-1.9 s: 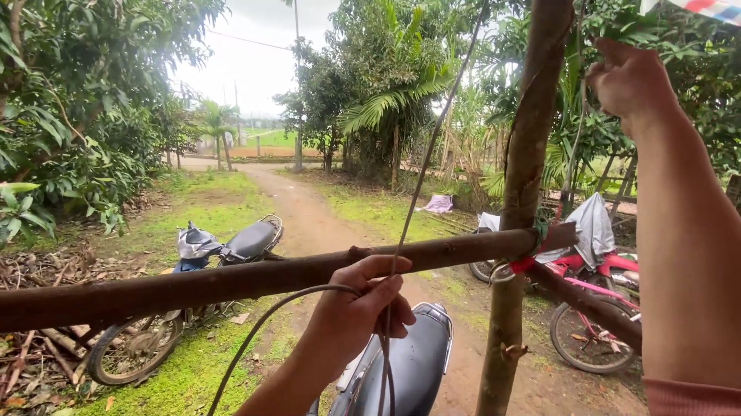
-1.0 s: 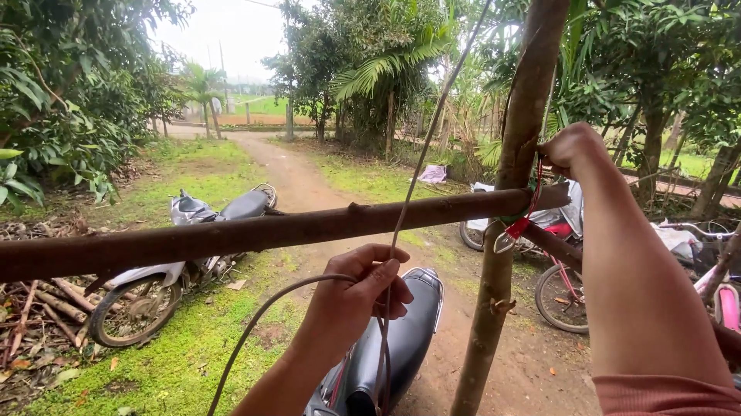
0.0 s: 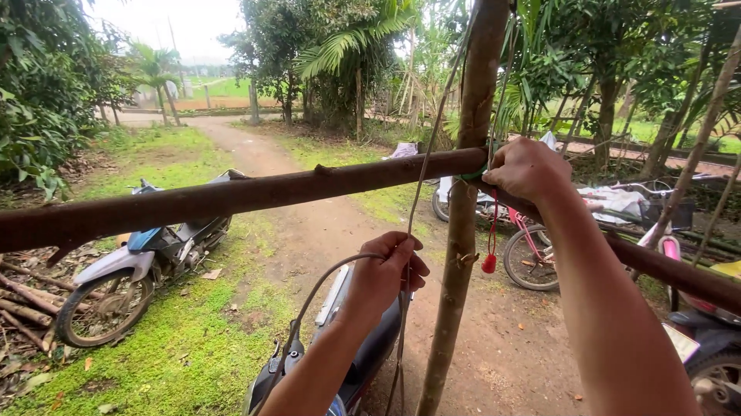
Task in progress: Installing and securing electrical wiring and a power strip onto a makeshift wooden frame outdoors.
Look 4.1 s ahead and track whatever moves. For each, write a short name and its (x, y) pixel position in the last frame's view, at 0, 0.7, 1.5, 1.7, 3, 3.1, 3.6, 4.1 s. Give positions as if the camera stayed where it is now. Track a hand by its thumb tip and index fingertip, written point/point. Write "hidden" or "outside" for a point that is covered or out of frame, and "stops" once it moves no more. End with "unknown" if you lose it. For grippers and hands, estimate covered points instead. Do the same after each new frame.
long grey electrical cable: (408, 245) (442, 251) (484, 219) (476, 221) (456, 203) (457, 197) (433, 207) (453, 228)
small light bulb in red socket with red lead: (489, 263) (505, 287) (501, 278) (492, 274) (556, 138) (543, 127) (480, 178) hidden
left hand: (410, 243)/(421, 250) (448, 249)/(458, 257) (512, 215)/(508, 209) (502, 220)/(498, 214) (478, 197)/(482, 184) (479, 191)/(483, 180) (459, 201)/(457, 167) (484, 219)/(489, 212)
right hand: (491, 181)/(489, 181) (506, 191)/(508, 195) (496, 193)/(501, 194) (519, 186)/(529, 191) (538, 179)/(537, 171) (536, 180)/(531, 166) (505, 194)/(492, 192) (501, 208)/(490, 216)

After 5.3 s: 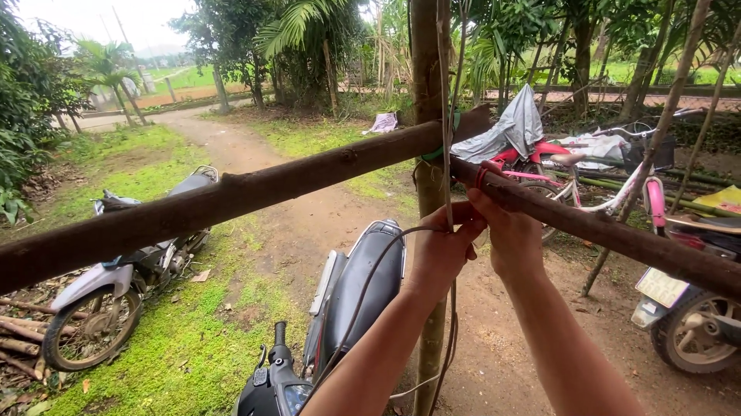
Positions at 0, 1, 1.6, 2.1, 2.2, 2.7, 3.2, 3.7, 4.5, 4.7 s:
long grey electrical cable: (448, 224) (421, 218) (407, 205) (372, 126) (380, 123) (344, 52) (397, 122) (427, 150) (399, 183) (419, 191)
small light bulb in red socket with red lead: hidden (464, 205) (463, 196) (485, 229) (489, 236) (511, 270) (520, 281) (597, 189) (448, 237) (463, 234)
left hand: (482, 218)/(481, 212) (453, 206)/(456, 196) (437, 194)/(446, 196) (397, 91)/(420, 94) (406, 88)/(430, 92) (381, 4)/(414, 5) (431, 102)/(445, 100) (451, 143)/(461, 135) (423, 167)/(439, 163) (446, 185)/(449, 178)
right hand: (467, 193)/(478, 188) (475, 216)/(479, 193) (466, 189)/(482, 187) (460, 210)/(466, 210) (462, 211)/(468, 213) (454, 232)/(462, 234) (464, 242)/(470, 244) (512, 174)/(512, 167) (461, 178)/(452, 179) (457, 190)/(454, 191)

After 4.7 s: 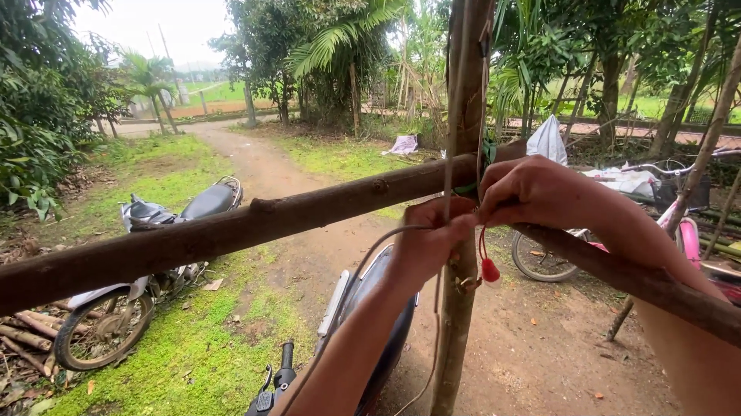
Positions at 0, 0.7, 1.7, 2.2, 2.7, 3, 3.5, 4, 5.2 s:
long grey electrical cable: (445, 222) (460, 241) (437, 242) (420, 174) (449, 68) (454, 74) (437, 86) (440, 97) (426, 119)
small light bulb in red socket with red lead: (490, 270) (494, 271) (461, 254) (456, 234) (457, 227) (467, 230) (473, 236) (466, 229) (463, 242)
left hand: (474, 218)/(477, 210) (503, 247)/(493, 238) (471, 235)/(464, 224) (443, 160)/(445, 142) (476, 88)/(472, 83) (477, 95)/(480, 88) (472, 98)/(470, 101) (480, 111)/(474, 113) (492, 106)/(458, 73)
right hand: (485, 225)/(482, 224) (530, 226)/(514, 203) (503, 240)/(507, 212) (492, 233)/(490, 224) (491, 237)/(484, 226) (497, 233)/(488, 222) (505, 216)/(504, 207) (508, 214)/(504, 205) (493, 211)/(489, 198)

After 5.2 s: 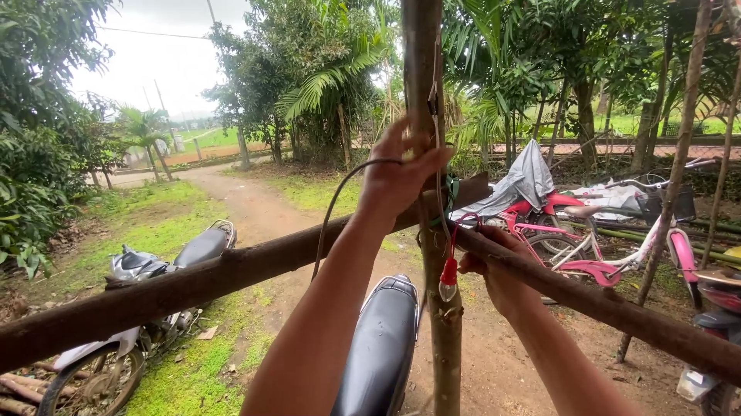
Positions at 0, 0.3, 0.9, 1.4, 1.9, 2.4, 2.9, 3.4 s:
long grey electrical cable: (396, 162) (343, 134) (413, 92) (424, 133) (406, 212) (416, 308) stops
small light bulb in red socket with red lead: (448, 275) (458, 272) (464, 271) (462, 269) (479, 287) (455, 304) (474, 323) (460, 308)
left hand: (453, 147)/(423, 118) (384, 90)/(400, 75) (438, 84)/(441, 83) (455, 132)/(453, 131) (449, 177)/(441, 141) (454, 275)/(447, 261) (455, 271)/(454, 271) (460, 275)/(459, 266)
right hand: (474, 242)/(469, 229) (471, 239)/(462, 232) (475, 234)/(474, 224) (495, 247)/(503, 214) (492, 226)/(485, 213) (483, 249)/(472, 222) (480, 256)/(465, 234) (493, 259)/(480, 232)

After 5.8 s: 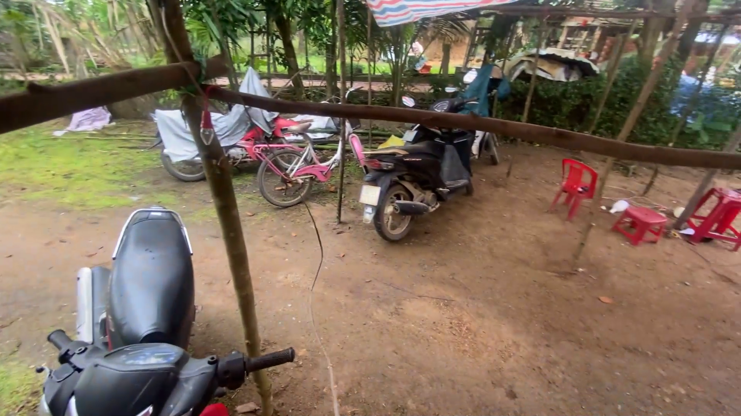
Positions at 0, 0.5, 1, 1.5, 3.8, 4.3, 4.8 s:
long grey electrical cable: (315, 303) (315, 303) (549, 270) (676, 252) outside outside outside

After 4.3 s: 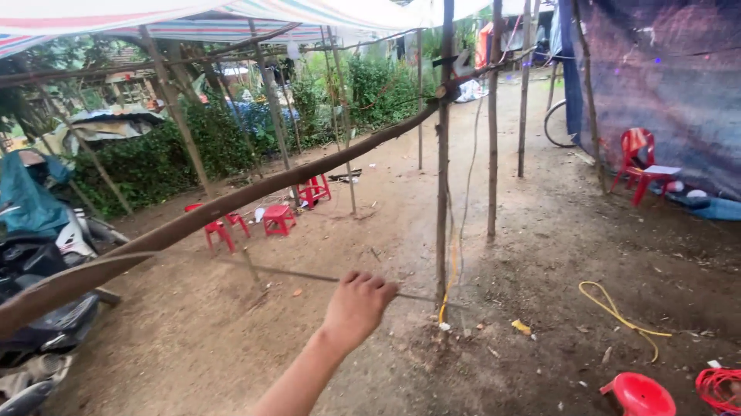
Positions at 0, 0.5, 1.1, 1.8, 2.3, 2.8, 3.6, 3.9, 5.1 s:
long grey electrical cable: (330, 280) (322, 304) (408, 189) (388, 127) (433, 104) (476, 128) (458, 188) (463, 196) (488, 106)
left hand: (386, 297)/(391, 297) (358, 316)/(367, 315) (387, 232)/(388, 230) (393, 139)/(394, 133) (385, 160)/(382, 139) (412, 167)/(409, 150) (505, 158)/(502, 157) (522, 169)/(526, 154) (529, 84)/(533, 86)

